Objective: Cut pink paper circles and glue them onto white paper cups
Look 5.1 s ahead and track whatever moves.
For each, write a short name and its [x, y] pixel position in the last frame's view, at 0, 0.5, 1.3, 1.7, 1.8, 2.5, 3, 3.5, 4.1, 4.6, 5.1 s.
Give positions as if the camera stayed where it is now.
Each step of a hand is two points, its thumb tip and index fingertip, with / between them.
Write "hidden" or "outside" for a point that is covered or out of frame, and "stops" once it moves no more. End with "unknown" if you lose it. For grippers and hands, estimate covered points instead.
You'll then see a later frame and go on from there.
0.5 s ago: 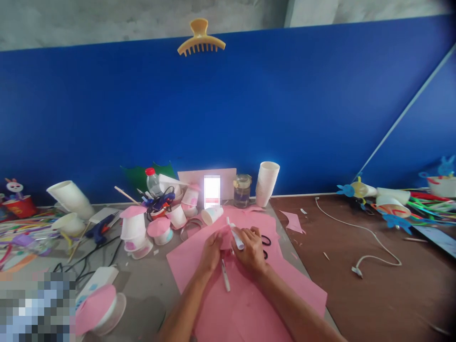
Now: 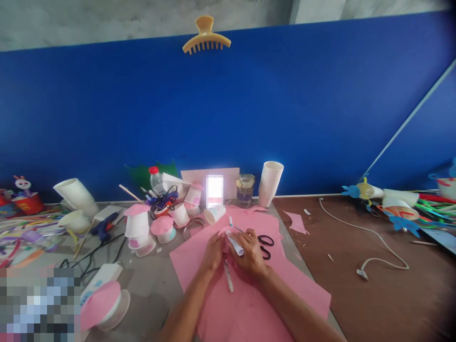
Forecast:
white and blue glue tube: [235, 245] [237, 246] [239, 239] [256, 226] [253, 227] [245, 230] [245, 232] [236, 243] [248, 230] [239, 236] [236, 242]
right hand: [230, 242]/[225, 237] [234, 242]/[229, 235] [237, 235]/[233, 229] [255, 224]/[253, 217] [248, 228]/[248, 218] [240, 233]/[239, 221] [241, 233]/[239, 222] [232, 244]/[227, 234] [243, 231]/[239, 224] [237, 233]/[233, 227] [231, 240]/[226, 235]

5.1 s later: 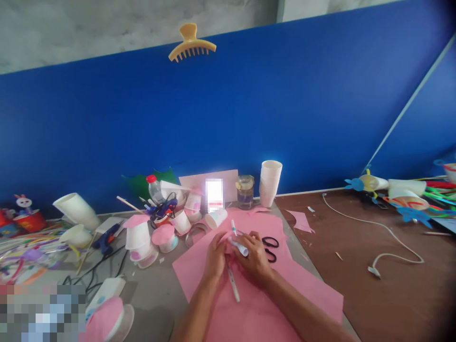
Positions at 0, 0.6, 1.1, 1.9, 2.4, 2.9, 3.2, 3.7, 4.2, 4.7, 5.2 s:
pink paper circle: [227, 243] [224, 238] [211, 234] [207, 231] [211, 232] [211, 233] [212, 233] [214, 232] [217, 232] [219, 232] [213, 232]
white and blue glue tube: [239, 246] [256, 228] [247, 232] [233, 248] [231, 248] [231, 249] [231, 251] [229, 258] [226, 260] [228, 260] [227, 257]
left hand: [227, 245]/[228, 232] [223, 239]/[221, 239] [210, 230]/[220, 232] [208, 233]/[215, 229] [212, 232]/[220, 232] [211, 231]/[221, 232] unknown
right hand: [234, 245]/[228, 240] [259, 222]/[251, 228] [255, 224]/[250, 232] [233, 247]/[231, 246] [231, 249]/[229, 246] [231, 249]/[229, 247] [231, 254]/[227, 249] [229, 262]/[222, 255] [231, 265]/[218, 263] [231, 265]/[220, 261] [231, 260]/[219, 255]

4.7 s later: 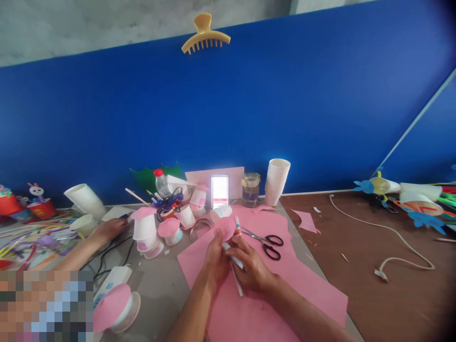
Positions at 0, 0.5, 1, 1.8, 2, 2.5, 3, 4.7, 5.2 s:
pink paper circle: [224, 228] [218, 228] [226, 230] [216, 227] [215, 226] [215, 226] [217, 229] [248, 239] [251, 235]
white and blue glue tube: [233, 256] [232, 252] [235, 256] [237, 249] [240, 245] [247, 229] [255, 222] [273, 221] [273, 221]
left hand: [222, 229]/[237, 233] [217, 226]/[230, 228] [219, 226]/[236, 229] [214, 224]/[230, 226] [212, 224]/[226, 223] [210, 223]/[216, 225] [213, 225]/[217, 227] [216, 226]/[212, 223] [219, 222]/[208, 213]
right hand: [236, 261]/[225, 256] [236, 256]/[224, 250] [238, 264]/[224, 252] [233, 252]/[227, 244] [238, 245]/[233, 239] [251, 232]/[245, 226] [248, 236]/[243, 228] [251, 226]/[255, 232] unknown

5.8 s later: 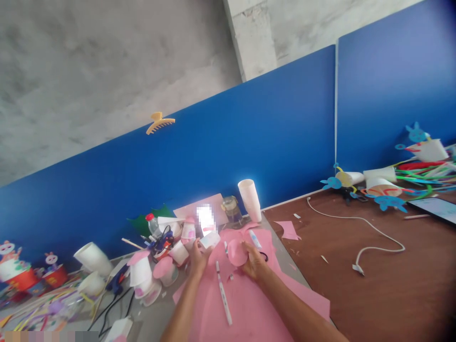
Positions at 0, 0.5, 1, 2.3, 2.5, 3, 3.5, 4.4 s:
white printed paper cup: [209, 241] [219, 254] [223, 258] stops
left hand: [209, 245]/[199, 238] [220, 261]/[207, 245] [226, 268]/[213, 249] [222, 268]/[210, 251] [221, 268]/[210, 252] [222, 268]/[211, 252] stops
right hand: [239, 241]/[241, 243] [247, 233]/[237, 240] [240, 238]/[231, 242] [233, 252]/[232, 245] [232, 246]/[229, 245] stops

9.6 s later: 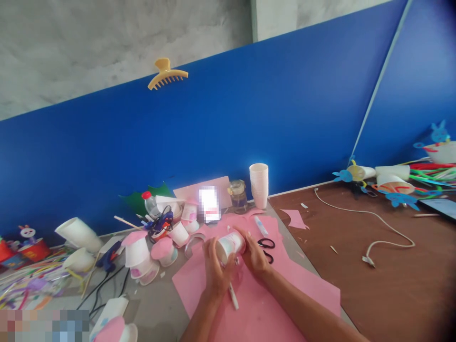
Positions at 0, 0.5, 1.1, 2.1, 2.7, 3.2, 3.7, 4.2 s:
pink paper circle: hidden [238, 240] [243, 242] [245, 245] [244, 241] [244, 245] [240, 240] [240, 240]
left hand: [229, 252]/[217, 237] [221, 247]/[213, 236] [223, 246]/[216, 236] [233, 256]/[221, 239] [233, 262]/[229, 243] [234, 265]/[240, 251] [233, 268]/[242, 252] [233, 270]/[246, 256]

